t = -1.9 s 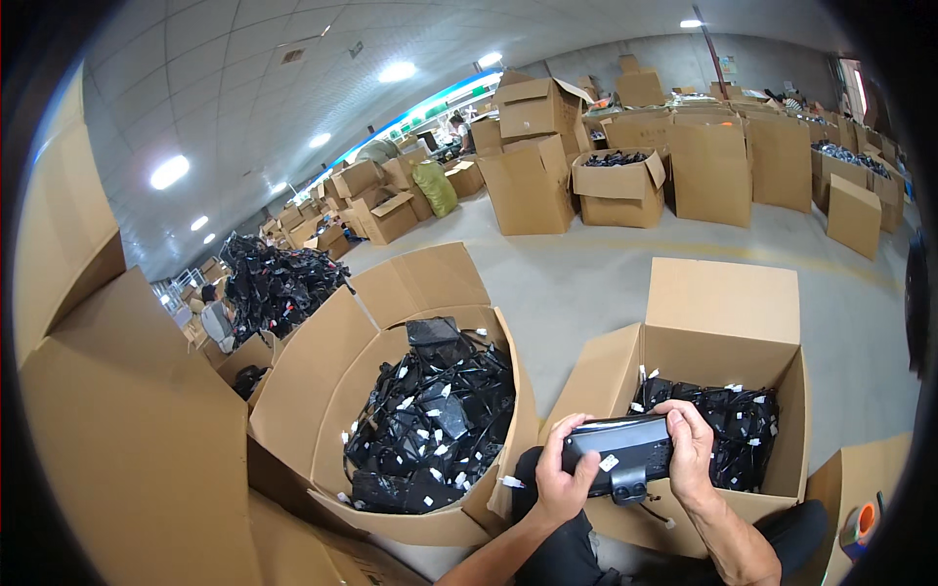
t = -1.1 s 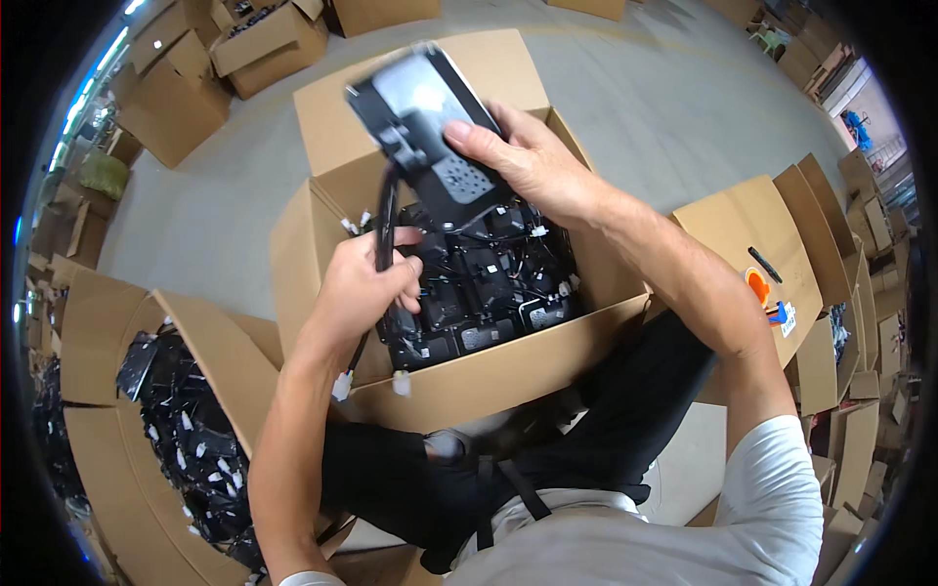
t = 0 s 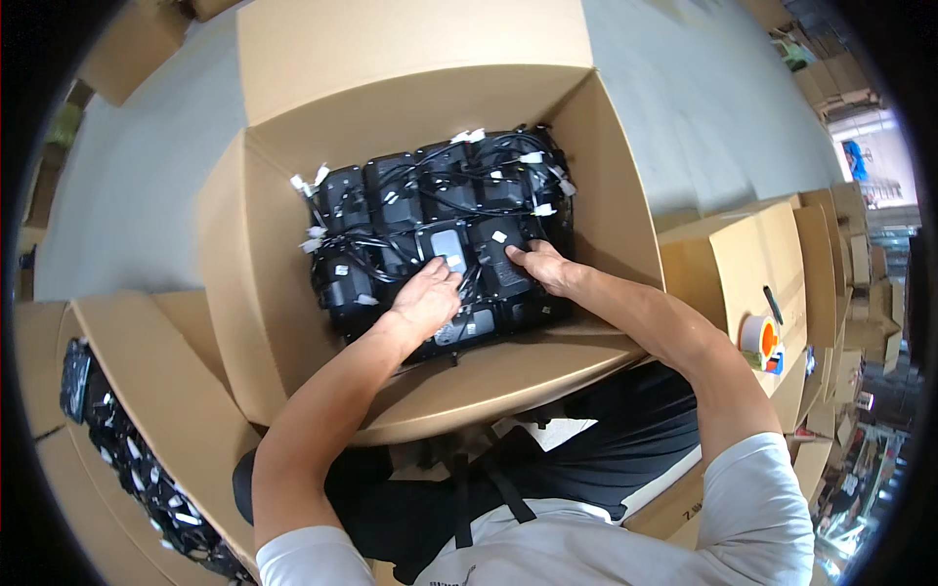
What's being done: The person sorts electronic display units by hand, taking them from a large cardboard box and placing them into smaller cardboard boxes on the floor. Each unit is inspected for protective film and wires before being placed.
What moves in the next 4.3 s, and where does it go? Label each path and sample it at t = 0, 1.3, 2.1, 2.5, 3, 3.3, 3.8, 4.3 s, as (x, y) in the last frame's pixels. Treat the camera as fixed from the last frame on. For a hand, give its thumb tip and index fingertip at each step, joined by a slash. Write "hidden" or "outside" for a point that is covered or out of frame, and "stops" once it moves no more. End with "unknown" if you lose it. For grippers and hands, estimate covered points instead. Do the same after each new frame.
black display unit with cables: hidden (199, 534) (290, 504) (366, 395) (388, 444) (502, 516) (462, 452) (502, 496)
black display unit with cables: hidden (259, 562) (259, 562) (258, 551) outside outside (484, 510) (506, 532)
left hand: (443, 310)/(440, 301) (169, 549)/(169, 546) (148, 567)/(130, 536) (268, 560)/(244, 538) unknown
right hand: (502, 251)/(514, 255) (482, 304)/(478, 280) (309, 508)/(279, 435) (399, 388)/(384, 333) (354, 439)/(338, 363) (357, 528)/(359, 502) (551, 450)/(516, 413) (535, 540)/(510, 484)

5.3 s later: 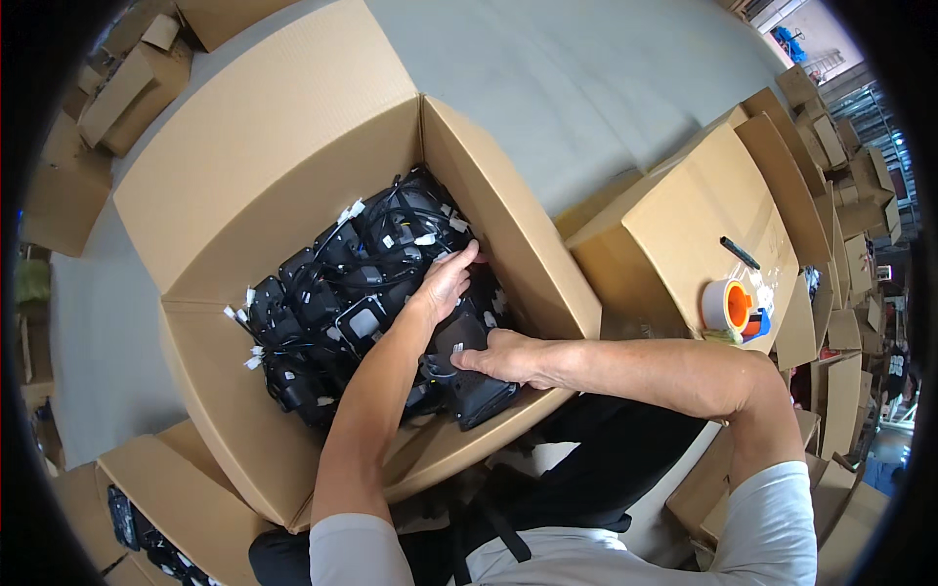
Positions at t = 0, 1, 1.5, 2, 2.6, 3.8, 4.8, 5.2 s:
black display unit with cables: (472, 369) (492, 295) hidden hidden hidden hidden hidden hidden
black display unit with cables: hidden hidden hidden hidden outside (443, 583) (187, 566) (212, 510)
black display unit with cables: hidden hidden hidden hidden outside (261, 560) (123, 544) (176, 529)
left hand: (473, 241)/(481, 257) (265, 341)/(277, 320) (184, 553)/(185, 540) (200, 524)/(187, 523) unknown
right hand: (450, 360)/(468, 366) (494, 294)/(486, 258) (489, 309)/(486, 284) (490, 369)/(494, 346) (419, 429)/(424, 406) (365, 522)/(337, 535) outside/(159, 571) (247, 559)/(173, 488)

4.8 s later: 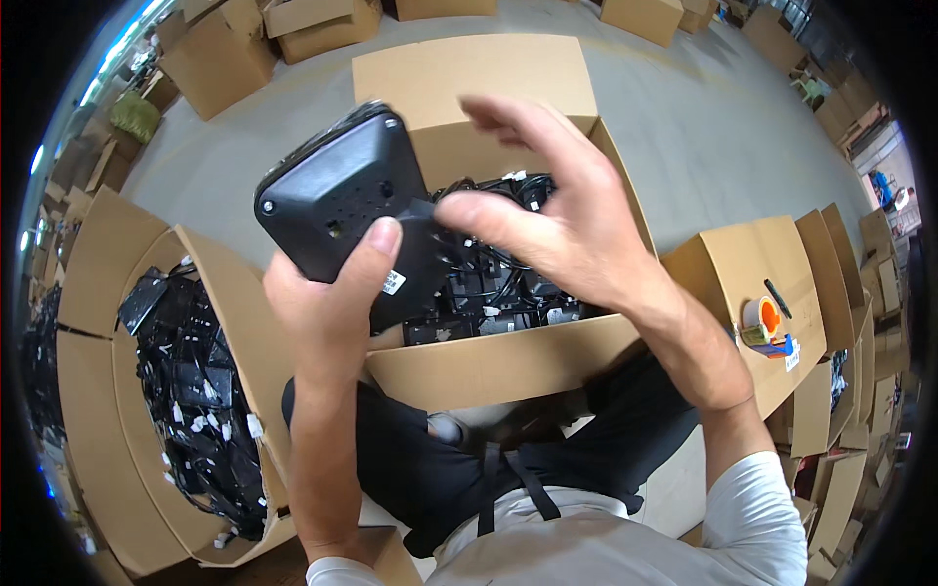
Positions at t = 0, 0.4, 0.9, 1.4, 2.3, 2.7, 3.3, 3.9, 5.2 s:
black display unit with cables: (352, 212) (427, 187) (453, 283) (442, 321) hidden hidden hidden hidden hidden
black display unit with cables: (319, 146) (363, 196) hidden hidden hidden hidden hidden hidden hidden
black display unit with cables: hidden hidden hidden hidden (210, 396) (196, 389) (353, 476) (434, 316) (530, 368)
black display unit with cables: hidden hidden hidden hidden hidden hidden (261, 508) (431, 359) (378, 307)
left hand: (390, 226)/(369, 196) (410, 278)/(375, 186) (336, 245)/(324, 235) (352, 259)/(339, 244) (203, 364)/(185, 375) (104, 373)/(120, 381) (137, 430)/(166, 436) (433, 361)/(432, 322) (364, 320)/(354, 300)
right hand: (454, 219)/(481, 112) (450, 218)/(441, 148) (480, 282)/(493, 287) (465, 334)/(488, 330) (539, 315)/(542, 303) (551, 311)/(550, 296) (220, 445)/(204, 406) (465, 157)/(464, 233) (555, 325)/(553, 253)

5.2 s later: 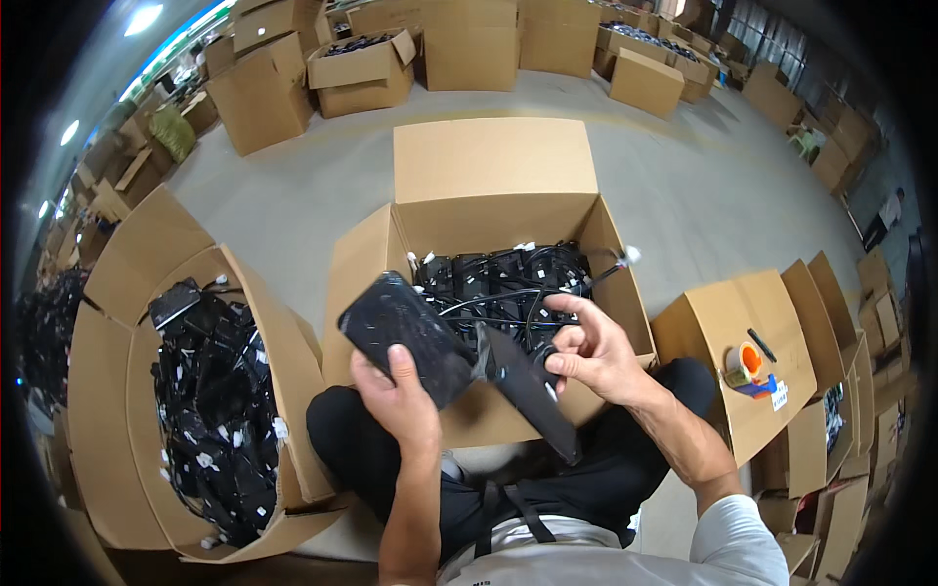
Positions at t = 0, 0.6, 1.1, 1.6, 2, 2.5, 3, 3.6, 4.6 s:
black display unit with cables: (528, 393) (485, 346) (479, 197) (520, 363) (526, 370) (510, 367) stops
black display unit with cables: (406, 340) (448, 336) (485, 146) hidden hidden hidden hidden hidden hidden
black display unit with cables: hidden hidden hidden hidden hidden (191, 446) (199, 438) (269, 429) (456, 382)
black display unit with cables: hidden hidden hidden hidden hidden (219, 407) (219, 407) (217, 406) (233, 349)
left hand: (394, 348)/(386, 333) (496, 372)/(449, 326) (429, 297)/(397, 229) (378, 287)/(370, 281) (402, 284)/(395, 276) (219, 451)/(213, 460) (192, 464)/(176, 457) (228, 429)/(226, 399) (238, 390)/(224, 366)
right hand: (549, 359)/(548, 304) (524, 358)/(535, 315) (514, 224)/(528, 174) (529, 352)/(533, 352) (542, 373)/(551, 370) (561, 335)/(563, 324) (550, 360)/(546, 349) (293, 403)/(287, 395) (489, 353)/(474, 347)

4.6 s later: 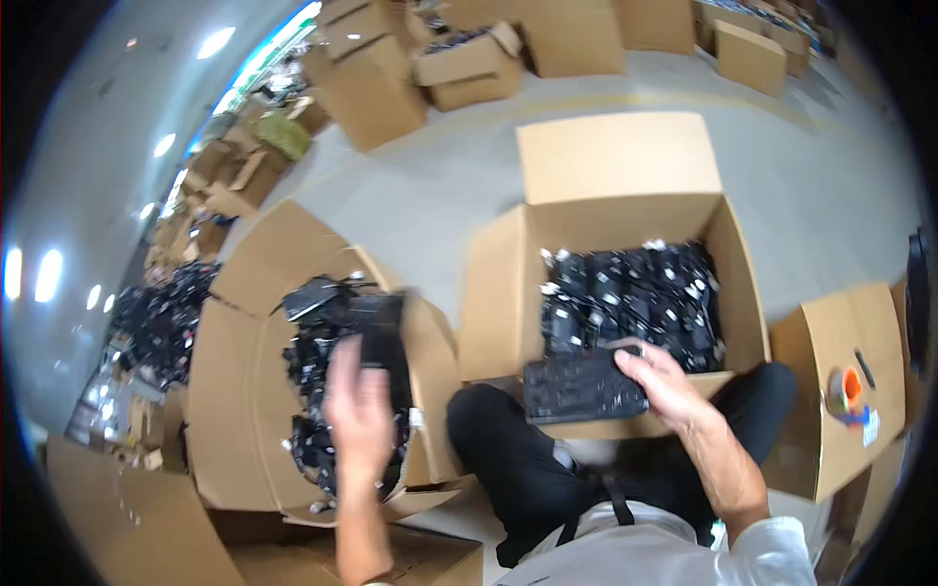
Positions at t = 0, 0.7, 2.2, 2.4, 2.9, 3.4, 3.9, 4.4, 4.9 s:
black display unit with cables: (586, 385) (677, 375) (702, 369) (696, 376) (697, 372) stops
black display unit with cables: (378, 337) (649, 385) hidden hidden hidden hidden hidden hidden hidden
black display unit with cables: (311, 299) (311, 299) (311, 299) (311, 299) (311, 299) (311, 299) (316, 293) (323, 316) (308, 326)
left hand: (383, 375)/(370, 353) (640, 409)/(655, 356) (638, 372)/(629, 378) (608, 350)/(603, 344) (477, 420)/(467, 403) (359, 357)/(347, 348) (317, 319)/(310, 300) (310, 324)/(299, 309) (296, 357)/(291, 339)
right hand: (619, 359)/(606, 351) (717, 344)/(696, 342) (703, 370)/(702, 361) (710, 383)/(706, 368) (718, 377)/(714, 360) (724, 325)/(724, 306) (744, 373)/(745, 352) (718, 377)/(722, 369) (526, 350)/(518, 311)

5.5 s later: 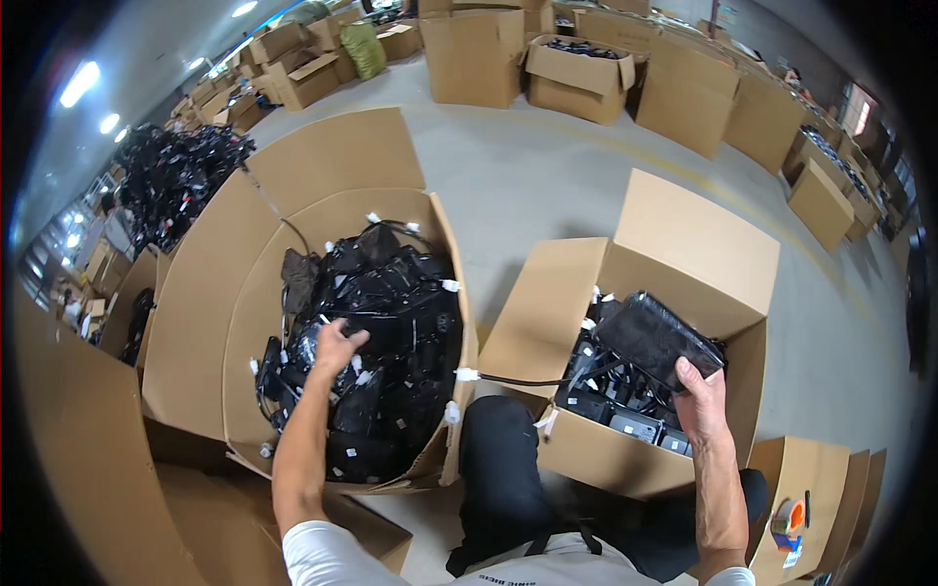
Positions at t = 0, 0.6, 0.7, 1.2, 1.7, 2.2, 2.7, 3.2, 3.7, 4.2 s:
black display unit with cables: (660, 341) (644, 340) (635, 366) (689, 449) (696, 423) (622, 309) stops
black display unit with cables: (325, 346) (557, 343) (587, 343) (663, 426) (677, 408) hidden hidden hidden hidden hidden
black display unit with cables: hidden hidden hidden hidden hidden hidden (374, 255) (379, 245) (400, 256) (624, 368)
left hand: (369, 330)/(361, 320) (555, 401)/(513, 354) (589, 413)/(557, 361) (650, 455)/(624, 418) (641, 411)/(616, 368) (582, 487)/(583, 462) (368, 322)/(363, 314) (372, 238)/(352, 246) (380, 263)/(376, 258) (506, 430)/(513, 349)
right hand: (687, 361)/(679, 335) (608, 403)/(656, 349) (607, 449)/(654, 388) (680, 450)/(703, 415) (697, 456)/(696, 420) (627, 320)/(618, 325) (620, 335)/(628, 341) (694, 406)/(694, 404) (643, 400)/(641, 396) (662, 390)/(631, 318)

